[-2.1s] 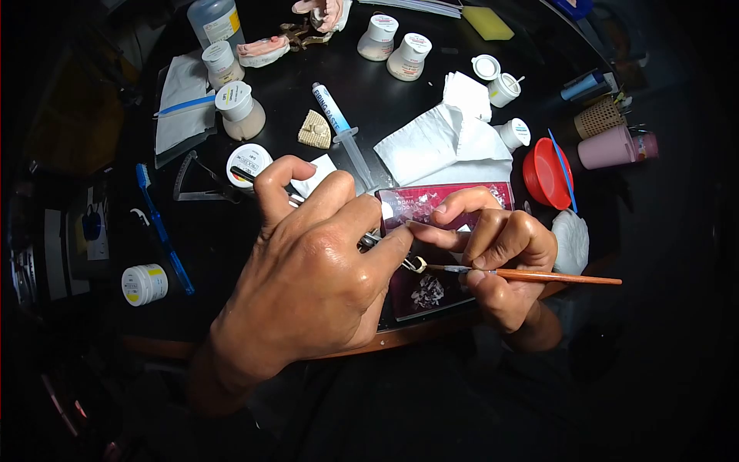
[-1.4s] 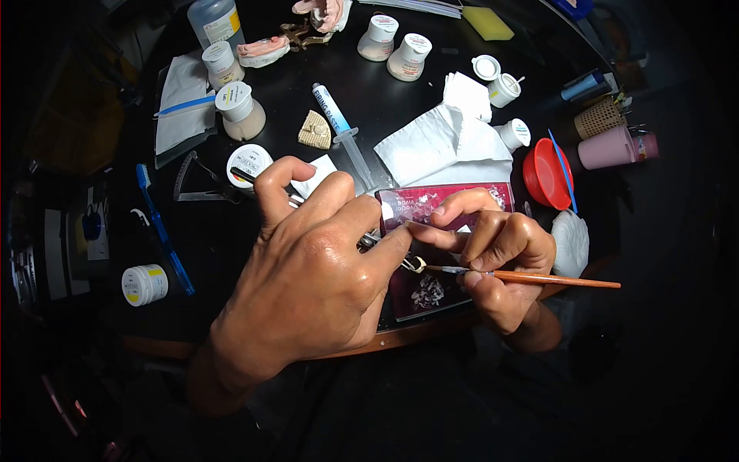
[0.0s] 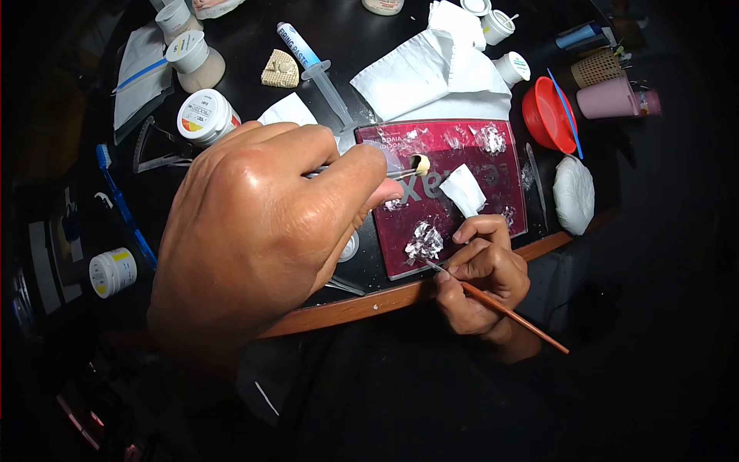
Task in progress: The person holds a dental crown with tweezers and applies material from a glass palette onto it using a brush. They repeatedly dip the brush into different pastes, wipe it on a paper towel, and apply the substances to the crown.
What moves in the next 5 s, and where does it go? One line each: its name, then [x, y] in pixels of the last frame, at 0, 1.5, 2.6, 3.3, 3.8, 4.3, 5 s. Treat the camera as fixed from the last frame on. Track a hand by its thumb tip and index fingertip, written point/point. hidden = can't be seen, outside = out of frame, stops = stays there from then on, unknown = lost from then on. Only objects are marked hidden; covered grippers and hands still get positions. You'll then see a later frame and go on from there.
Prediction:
wooden-handled fine brush: [497, 305] [538, 253] [521, 260] [525, 261] [523, 262] [525, 261] [520, 267]
metal tweezers: [323, 173] [343, 186] [347, 191] stops
ivory dental crown: [421, 164] [431, 188] [419, 195] stops
left hand: [362, 192]/[361, 166] [377, 217]/[407, 155] [384, 220]/[393, 164] [381, 222]/[393, 166] [378, 222]/[394, 166] stops
right hand: [444, 272]/[466, 281] [479, 226]/[500, 226] [459, 229]/[483, 234] [462, 231]/[490, 236] [459, 232]/[486, 237] [463, 235]/[487, 236] [453, 235]/[479, 239]

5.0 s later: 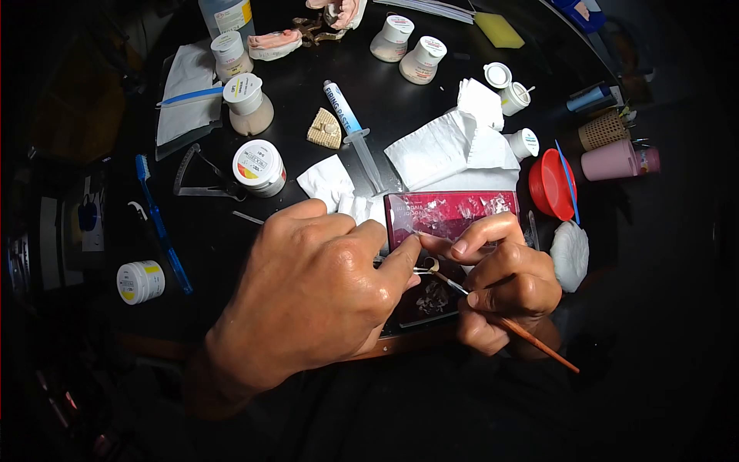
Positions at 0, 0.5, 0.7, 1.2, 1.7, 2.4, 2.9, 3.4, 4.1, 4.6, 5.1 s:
wooden-handled fine brush: [508, 323] [509, 323] [510, 322] [512, 322] [534, 258] [533, 251] [535, 251] [536, 251] [535, 252] [536, 252] [559, 257]
metal tweezers: [380, 260] [380, 260] [380, 260] [379, 261] [378, 263] [392, 264] [393, 269] [393, 268] [392, 270] [392, 269] [390, 255]
ivory dental crown: [433, 264] [434, 265] [434, 266] [434, 266] [442, 269] [452, 295] [454, 301] [453, 300] [451, 302] [451, 301] [451, 280]
left hand: [399, 283]/[417, 242] [398, 284]/[416, 243] [397, 284]/[418, 244] [399, 284]/[418, 245] [404, 290]/[405, 266] [420, 307]/[417, 287] [427, 310]/[426, 291] [427, 311]/[420, 293] [428, 310]/[419, 292] [427, 310]/[419, 292] [414, 292]/[426, 266]
right hand: [458, 296]/[478, 301] [460, 295]/[481, 303] [462, 293]/[484, 302] [466, 296]/[487, 301] [495, 257]/[500, 255] [502, 258]/[498, 263] [505, 261]/[500, 266] [504, 269]/[499, 265] [495, 267]/[501, 271] [496, 267]/[500, 270] [532, 256]/[528, 255]

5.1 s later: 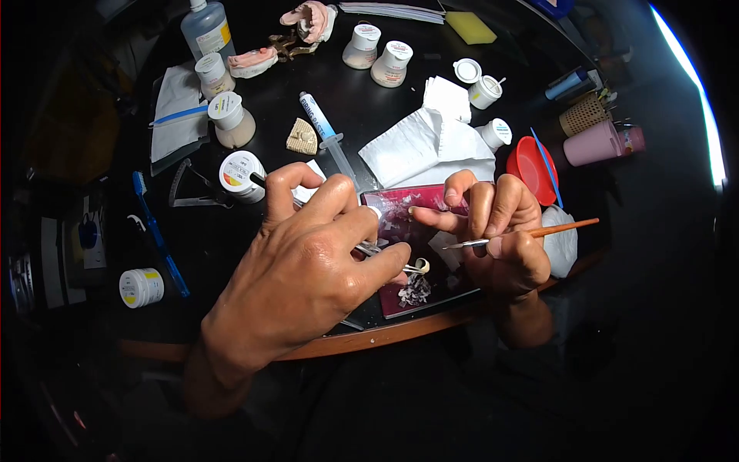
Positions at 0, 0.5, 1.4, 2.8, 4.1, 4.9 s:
wooden-handled fine brush: [527, 234] [527, 269] [514, 297] [525, 283] [518, 309] [515, 314]
metal tweezers: [363, 246] [363, 237] [383, 237] [362, 230] stops
ivory dental crown: [423, 266] [429, 258] [423, 257] [442, 250] [440, 260] [439, 259]
left hand: [388, 280]/[396, 254] [386, 269]/[408, 243] [381, 253]/[405, 228] [406, 264]/[417, 226] [405, 268]/[420, 234] [406, 268]/[420, 237]
right hand: [499, 235]/[495, 235] [490, 265]/[499, 257] [478, 284]/[493, 279] [487, 270]/[498, 266] [472, 290]/[490, 296] [469, 285]/[484, 297]

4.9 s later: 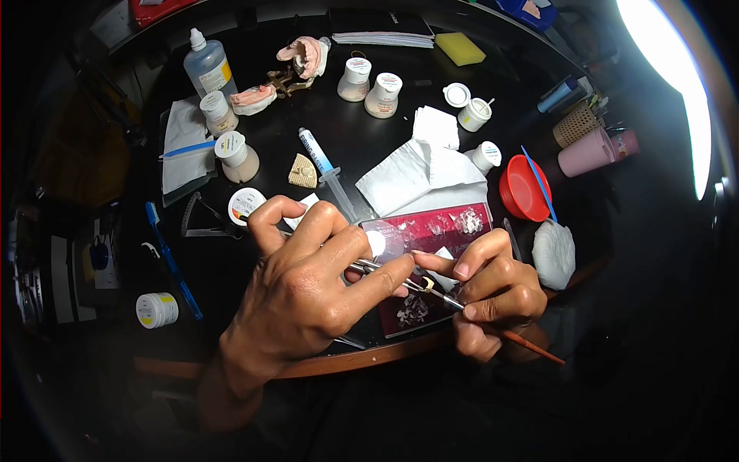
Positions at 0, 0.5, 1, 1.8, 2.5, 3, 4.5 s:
wooden-handled fine brush: [499, 329] [501, 329] [498, 328] [498, 328] [499, 329] [507, 306] [509, 331]
right hand: [456, 305]/[467, 316] [461, 305]/[470, 316] [458, 305]/[467, 315] [454, 308]/[467, 315] [454, 309]/[469, 316] [468, 297]/[483, 298] [465, 313]/[477, 322]

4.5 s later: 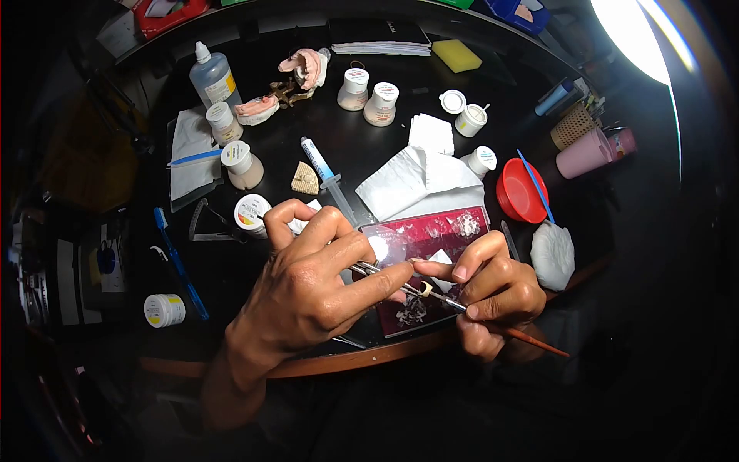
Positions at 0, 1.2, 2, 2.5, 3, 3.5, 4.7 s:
wooden-handled fine brush: [501, 327] [501, 321] [517, 293] [515, 292] [485, 344] [468, 362] [471, 364]
metal tweezers: [359, 267] [359, 268] [392, 272] [392, 265] [372, 239] [374, 253] [343, 247]
ivory dental crown: [426, 289] [425, 287] [419, 272] [418, 266] [395, 239] [390, 258] [405, 267]
left hand: [397, 297]/[410, 270] [398, 301]/[410, 272] [392, 287]/[395, 254] [386, 277]/[391, 246] [350, 241]/[347, 242] [358, 251]/[352, 252] [359, 270]/[378, 258]
right hand: [459, 310]/[469, 318] [457, 306]/[470, 311] [481, 275]/[489, 273] [477, 276]/[484, 269] [451, 327]/[458, 323] [433, 338]/[437, 337] [436, 338]/[439, 336]

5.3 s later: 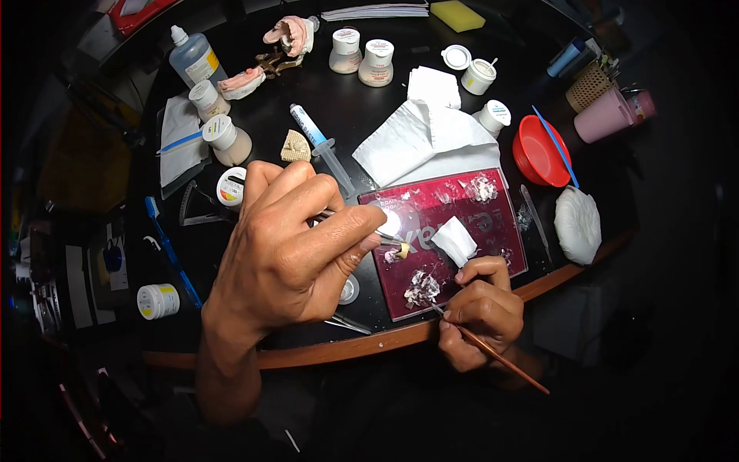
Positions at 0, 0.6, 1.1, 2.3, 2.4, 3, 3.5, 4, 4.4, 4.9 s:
wooden-handled fine brush: [490, 351] [482, 350] [476, 349] [511, 300] [510, 304] [508, 326] [500, 325] stops
metal tweezers: [328, 214] [383, 229] [383, 230] [333, 216] [333, 217] [338, 225] stops
ivory dental crown: [403, 251] [401, 246] [403, 250] [406, 255] [406, 258] [409, 265] [408, 266] [409, 273] stops
left hand: [364, 237]/[372, 218] [369, 230]/[363, 208] [374, 233]/[364, 212] [367, 257]/[402, 224] [368, 259]/[401, 229] [371, 272]/[399, 246] [365, 273]/[403, 241] [374, 272]/[399, 245] stops
right hand: [449, 321]/[453, 318] [443, 325]/[449, 323] [437, 323]/[444, 322] [461, 289]/[465, 288] [457, 289]/[464, 289] [440, 299]/[462, 304] [435, 303]/[455, 304] [438, 302]/[457, 305] [434, 308]/[454, 310] [435, 307]/[454, 309]

